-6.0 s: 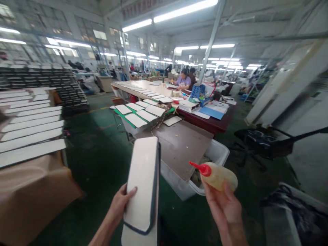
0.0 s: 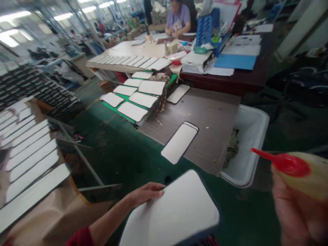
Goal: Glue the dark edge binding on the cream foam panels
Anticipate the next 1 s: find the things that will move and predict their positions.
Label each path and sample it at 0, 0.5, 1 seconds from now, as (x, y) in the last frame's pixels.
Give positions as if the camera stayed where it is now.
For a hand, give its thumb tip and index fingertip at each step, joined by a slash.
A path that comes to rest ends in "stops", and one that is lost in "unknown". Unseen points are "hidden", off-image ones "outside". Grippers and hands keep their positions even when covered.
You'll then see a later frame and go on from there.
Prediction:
wide cream foam panel with dark edging: (172, 215) (166, 191) (145, 157)
left hand: (163, 193)/(168, 194) (168, 175)/(170, 175) (159, 141)/(161, 146)

